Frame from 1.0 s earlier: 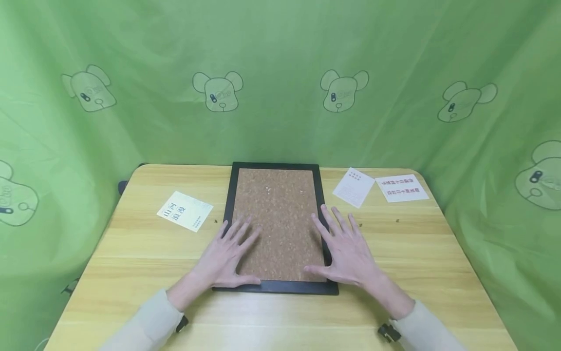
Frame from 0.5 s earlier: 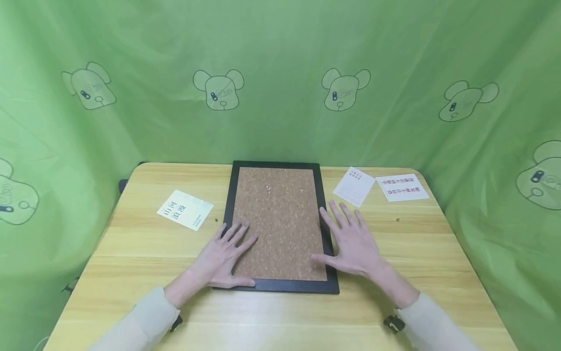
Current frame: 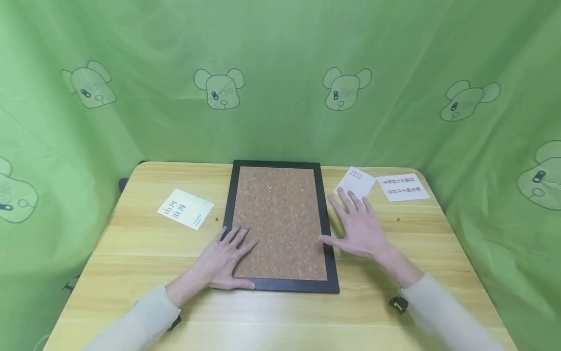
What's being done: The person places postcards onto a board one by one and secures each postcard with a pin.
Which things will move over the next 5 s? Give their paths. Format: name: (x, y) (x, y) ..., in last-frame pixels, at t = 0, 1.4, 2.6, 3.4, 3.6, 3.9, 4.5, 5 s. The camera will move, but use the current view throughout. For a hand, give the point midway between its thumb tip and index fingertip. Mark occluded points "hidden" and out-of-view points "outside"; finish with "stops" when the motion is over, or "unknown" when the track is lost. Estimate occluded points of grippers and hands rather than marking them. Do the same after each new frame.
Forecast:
right hand: (337, 215) (357, 186) (360, 186) (359, 186) (358, 187) (358, 186) (355, 188) (353, 189)

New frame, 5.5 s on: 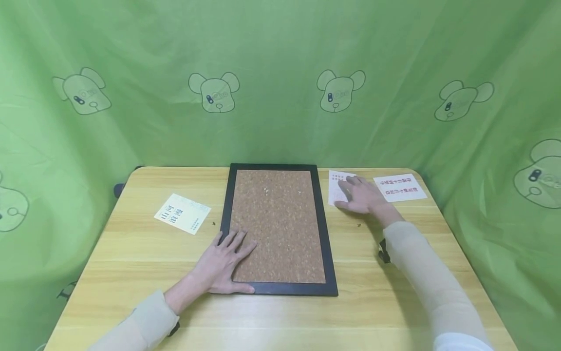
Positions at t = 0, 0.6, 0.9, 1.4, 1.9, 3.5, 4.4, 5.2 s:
right hand: (350, 190) (356, 185) (356, 186) (355, 189) (358, 190) (366, 190) stops

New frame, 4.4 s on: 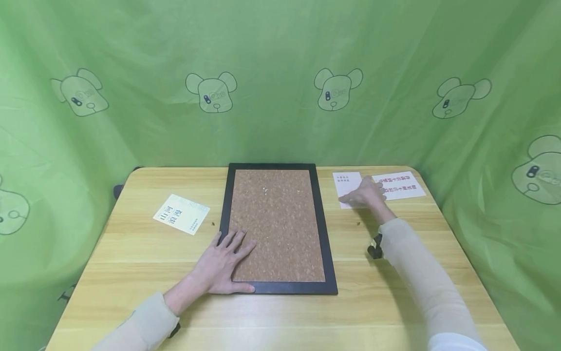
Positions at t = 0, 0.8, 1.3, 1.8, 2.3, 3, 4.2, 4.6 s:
white postcard with small red text: (350, 189) (351, 189) (352, 188) (350, 187) (348, 187) (347, 187) (343, 184) (340, 181)
right hand: (366, 192) (368, 192) (370, 188) (372, 182) (371, 177) (371, 175) (365, 169) (362, 168)

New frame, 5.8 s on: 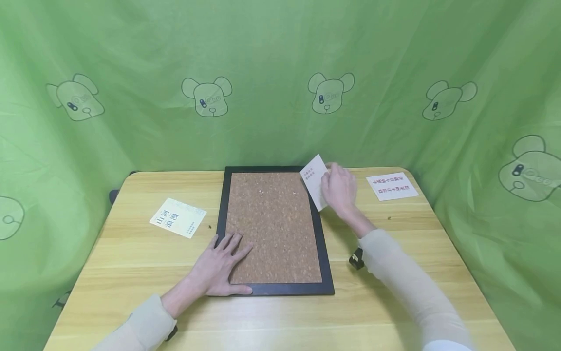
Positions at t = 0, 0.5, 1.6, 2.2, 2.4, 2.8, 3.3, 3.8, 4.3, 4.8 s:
white postcard with small red text: (317, 182) (309, 183) (300, 186) (300, 187) stops
right hand: (339, 168) (331, 169) (322, 172) (321, 174) (319, 176) (317, 179) (320, 183) (321, 184) (321, 185) (321, 190)

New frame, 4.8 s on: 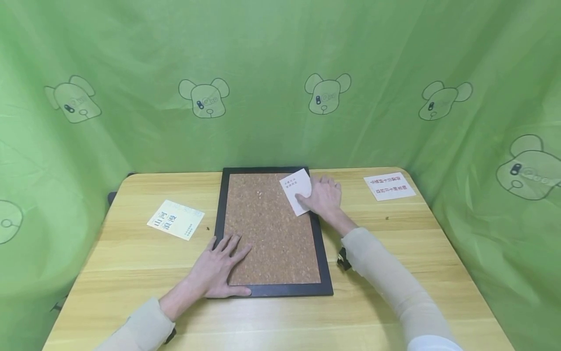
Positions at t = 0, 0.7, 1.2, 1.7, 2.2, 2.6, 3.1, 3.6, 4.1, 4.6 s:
right hand: (319, 191) (317, 192) (317, 192) (317, 193) (317, 193) (312, 194) (312, 198) stops

